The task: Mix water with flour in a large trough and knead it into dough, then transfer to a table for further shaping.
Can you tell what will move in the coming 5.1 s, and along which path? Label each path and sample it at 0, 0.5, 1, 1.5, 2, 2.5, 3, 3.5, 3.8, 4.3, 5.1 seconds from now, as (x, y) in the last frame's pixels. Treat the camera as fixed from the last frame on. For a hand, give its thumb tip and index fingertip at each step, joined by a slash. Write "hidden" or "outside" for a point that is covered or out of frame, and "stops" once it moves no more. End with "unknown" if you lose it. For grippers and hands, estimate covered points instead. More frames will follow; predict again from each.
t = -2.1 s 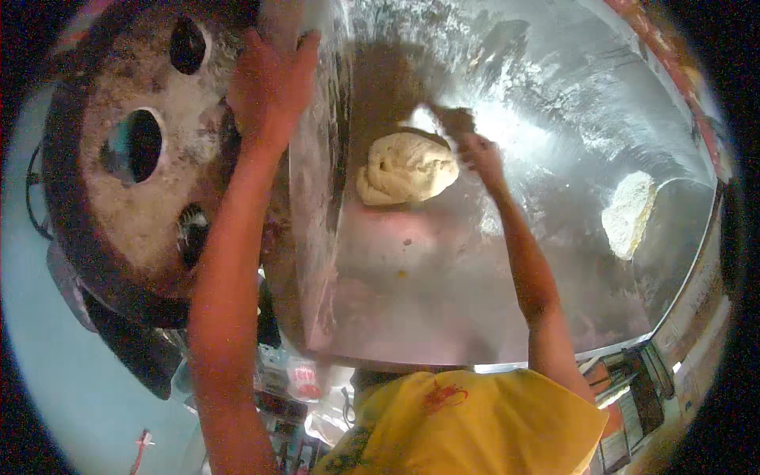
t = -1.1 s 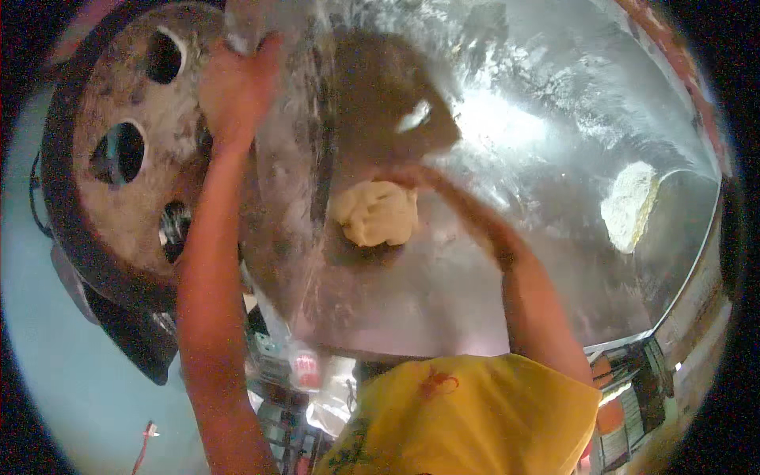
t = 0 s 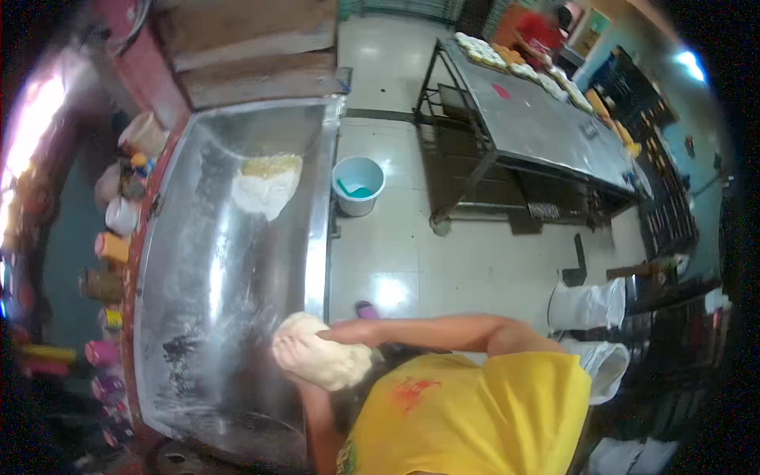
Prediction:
smooth pale dough lump: (323, 354) (505, 250) (568, 194) (534, 120) (521, 129) stops
left hand: (324, 337)/(304, 323) (518, 255)/(508, 237) (565, 191)/(557, 188) (517, 122)/(514, 121) (523, 135)/(522, 125) (513, 131)/(508, 122) (527, 149)/(520, 142) (513, 119)/(508, 114) (508, 130)/(503, 122) (510, 138)/(503, 131) (531, 152)/(524, 145)
right hand: (315, 334)/(316, 346) (507, 250)/(496, 247) (565, 195)/(554, 186) (545, 120)/(539, 123) (523, 136)/(523, 127) (513, 131)/(506, 126) (527, 143)/(522, 139) (509, 113)/(504, 113) (515, 127)/(509, 119) (515, 132)/(509, 121) (531, 155)/(523, 146)

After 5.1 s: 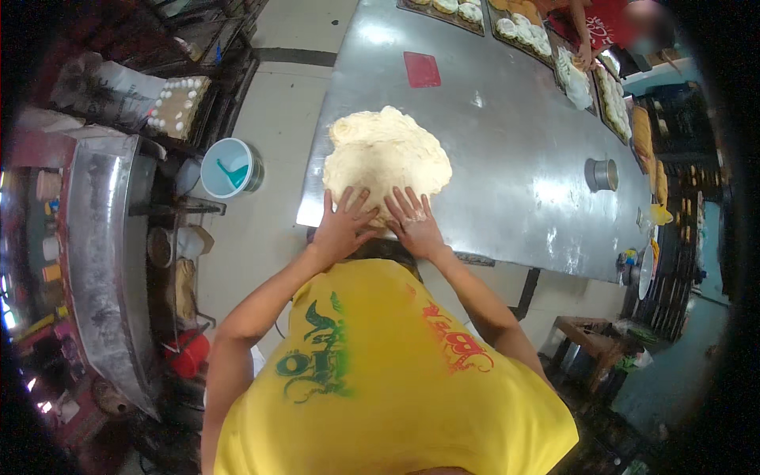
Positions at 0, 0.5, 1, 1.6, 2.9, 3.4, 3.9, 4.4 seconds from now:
left hand: (376, 229)/(376, 207) (349, 216)/(344, 189) (340, 195)/(334, 177) (298, 340)/(302, 344) (163, 334)/(163, 341) (100, 279)/(101, 279) (126, 221)/(132, 219) (155, 200)/(155, 201)
right hand: (395, 221)/(390, 199) (378, 181)/(385, 168) (340, 163)/(334, 144) (335, 164)/(332, 138) (121, 218)/(124, 214) (136, 205)/(142, 199) (160, 178)/(163, 175) (149, 184)/(145, 182)

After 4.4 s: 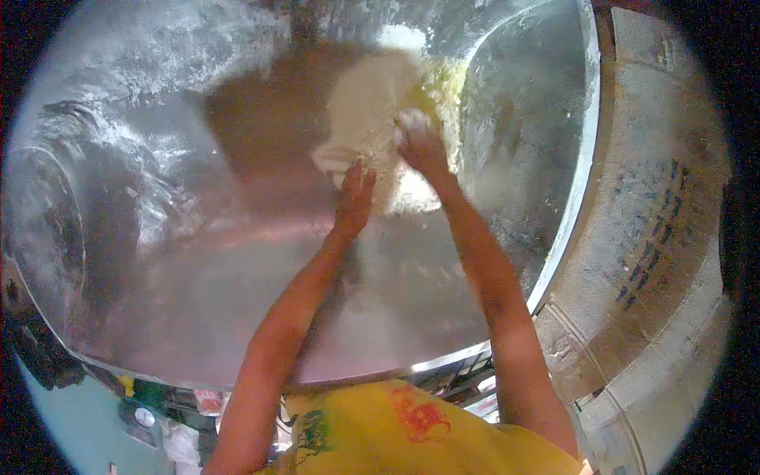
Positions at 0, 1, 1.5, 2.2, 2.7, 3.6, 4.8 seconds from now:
flour and yellow mixture dough batch: (392, 128) (404, 120) (381, 106) (350, 102) (397, 110) (374, 107) (400, 113)
left hand: (378, 183)/(370, 162) (381, 175)/(371, 156) (370, 161)/(362, 138) (348, 133)/(339, 112) (379, 166)/(376, 145) (343, 147)/(343, 130) (388, 222)/(386, 195)
right hand: (404, 140)/(407, 122) (403, 120)/(410, 114) (404, 183)/(406, 170) (370, 120)/(381, 117) (396, 188)/(393, 174) (370, 106)/(379, 96) (431, 219)/(433, 204)

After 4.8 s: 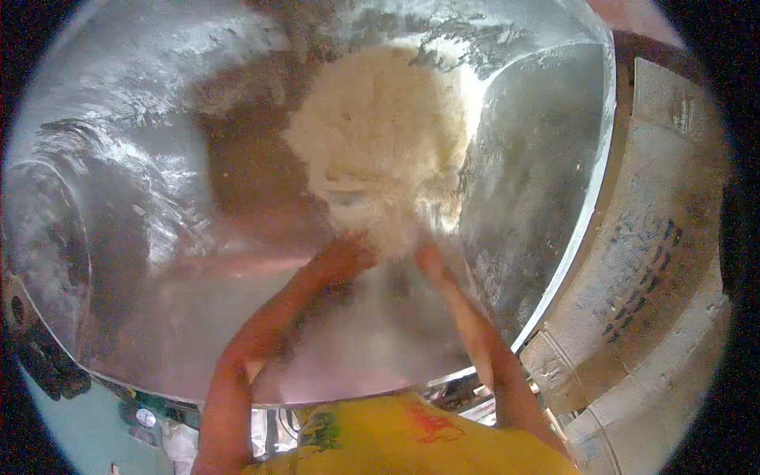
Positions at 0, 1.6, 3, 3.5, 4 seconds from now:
flour and yellow mixture dough batch: (382, 142) (388, 157) (338, 178) (365, 179) (396, 188)
left hand: (375, 248)/(371, 221) (353, 263)/(361, 248) (342, 229)/(338, 207) (390, 146)/(403, 127) (374, 256)/(376, 237)
right hand: (413, 237)/(415, 223) (401, 237)/(398, 231) (314, 122)/(315, 108) (418, 108)/(426, 104) (451, 160)/(435, 151)

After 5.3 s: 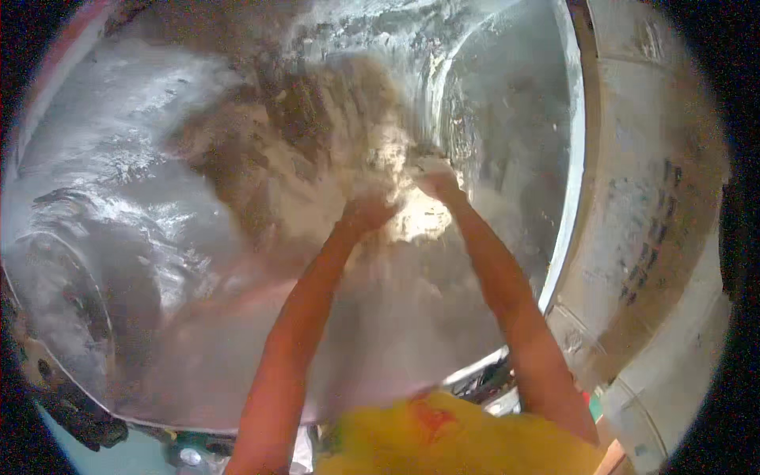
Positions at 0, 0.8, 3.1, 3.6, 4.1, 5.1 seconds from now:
flour and yellow mixture dough batch: (398, 194) (415, 166) (350, 198) (385, 204) (397, 224) (381, 174)
left hand: (402, 198)/(395, 176) (390, 111)/(393, 87) (349, 191)/(346, 172) (362, 258)/(359, 235) (434, 221)/(421, 193) (330, 236)/(321, 202)
right hand: (424, 162)/(422, 149) (410, 86)/(421, 78) (369, 189)/(367, 166) (345, 216)/(356, 212) (446, 192)/(438, 187) (413, 141)/(436, 128)

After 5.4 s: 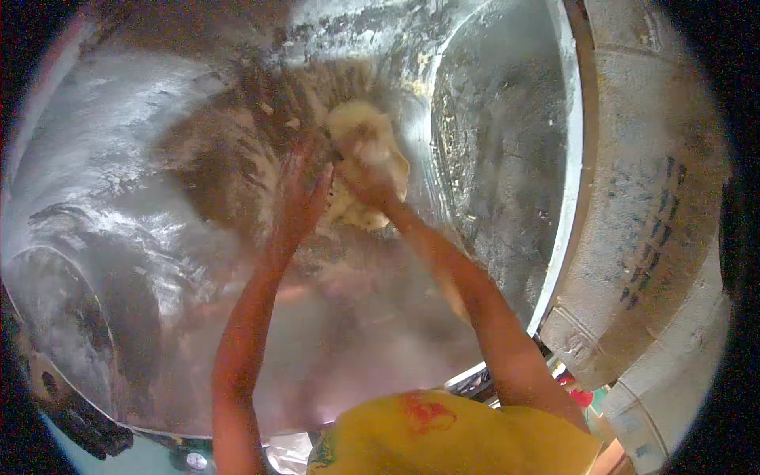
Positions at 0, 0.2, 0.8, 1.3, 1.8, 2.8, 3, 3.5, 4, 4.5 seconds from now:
flour and yellow mixture dough batch: (366, 164) (354, 188) (340, 185) (378, 179) (405, 179) (351, 123) (351, 161) (357, 243) (339, 186) (251, 193)
left hand: (342, 169)/(331, 134) (312, 173)/(297, 142) (289, 227)/(275, 196) (349, 155)/(337, 129) (391, 201)/(391, 178) (289, 212)/(279, 184) (315, 132)/(301, 106) (359, 282)/(347, 255) (327, 226)/(326, 196) (225, 144)/(207, 120)
right hand: (368, 164)/(378, 137) (340, 165)/(344, 155) (428, 209)/(428, 199) (355, 112)/(354, 101) (396, 179)/(395, 165) (332, 100)/(347, 78) (324, 130)/(313, 111) (357, 247)/(352, 235) (398, 193)/(410, 178) (238, 106)/(236, 104)

